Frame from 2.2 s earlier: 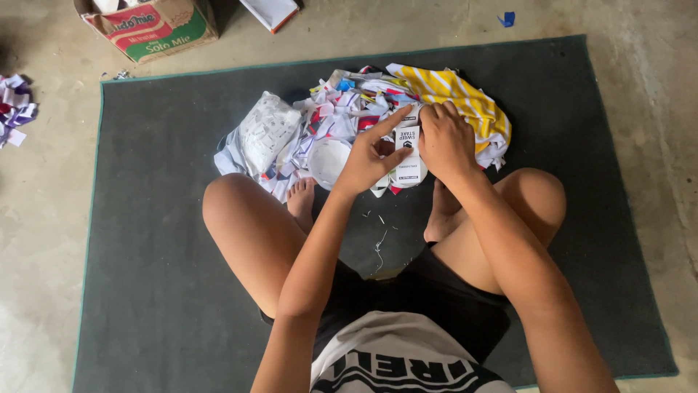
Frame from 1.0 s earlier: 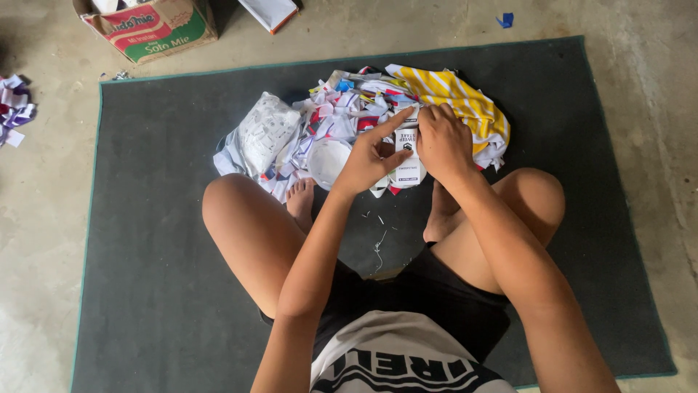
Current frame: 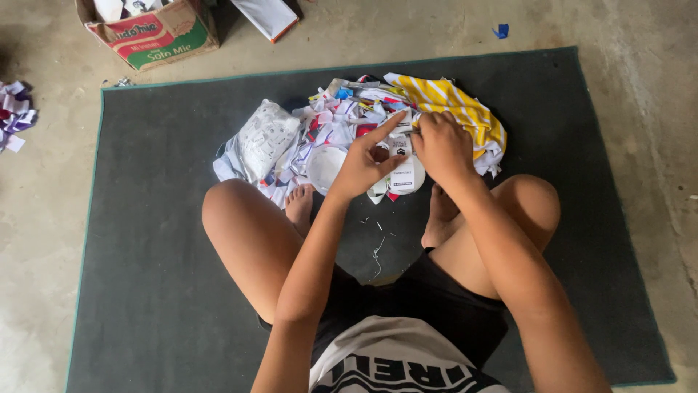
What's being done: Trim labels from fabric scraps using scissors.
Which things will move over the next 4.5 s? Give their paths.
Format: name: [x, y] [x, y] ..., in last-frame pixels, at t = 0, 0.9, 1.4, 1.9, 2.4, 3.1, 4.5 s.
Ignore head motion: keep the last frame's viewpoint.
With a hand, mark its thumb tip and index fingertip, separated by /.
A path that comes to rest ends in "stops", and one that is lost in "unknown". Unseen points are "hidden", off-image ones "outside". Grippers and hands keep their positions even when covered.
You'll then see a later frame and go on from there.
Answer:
small black thread snips: [414, 130] [436, 119] [439, 120] [490, 108] [551, 129] [513, 188] [450, 146]
white printed label strip: [401, 151] [408, 131] [409, 131] [434, 108] [472, 124] [452, 173] [400, 146]
left hand: [402, 158]/[404, 110] [344, 156]/[330, 144] [356, 150]/[339, 137] [388, 162]/[379, 136] [406, 158]/[399, 155] [434, 137]/[435, 137] [395, 136]/[375, 107]
right hand: [415, 135]/[425, 131] [412, 125]/[415, 124] [415, 127]/[417, 125] [457, 106]/[462, 105] [504, 129]/[506, 128] [470, 209]/[477, 207] [454, 146]/[459, 156]

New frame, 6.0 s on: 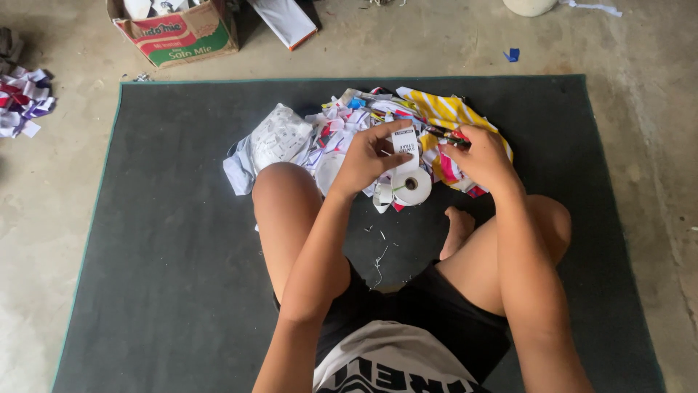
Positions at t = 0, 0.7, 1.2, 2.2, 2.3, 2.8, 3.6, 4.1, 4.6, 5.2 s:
small black thread snips: [447, 136] [438, 137] [429, 142] [427, 143] stops
right hand: [444, 148]/[457, 146] [444, 142]/[454, 141] [436, 139]/[442, 144] [435, 139]/[439, 144] stops

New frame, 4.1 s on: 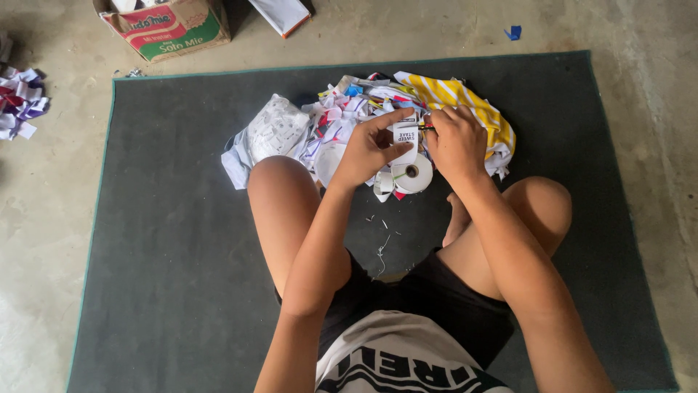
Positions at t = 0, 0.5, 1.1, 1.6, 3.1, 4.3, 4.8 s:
small black thread snips: [423, 127] [422, 128] [421, 128] [434, 118] [463, 110] [451, 116] [443, 118]
white printed label strip: [406, 139] [407, 140] [406, 140] [400, 134] [413, 124] [415, 132] [418, 134]
left hand: [408, 147]/[409, 113] [412, 150]/[415, 113] [412, 149]/[414, 113] [408, 145]/[408, 103] [406, 107]/[385, 97] [413, 140]/[413, 98] [417, 144]/[418, 100]
right hand: [433, 126]/[439, 130] [434, 127]/[439, 133] [432, 128]/[436, 134] [437, 119]/[444, 122] [428, 117]/[448, 121] [451, 122]/[467, 127] [448, 121]/[455, 124]

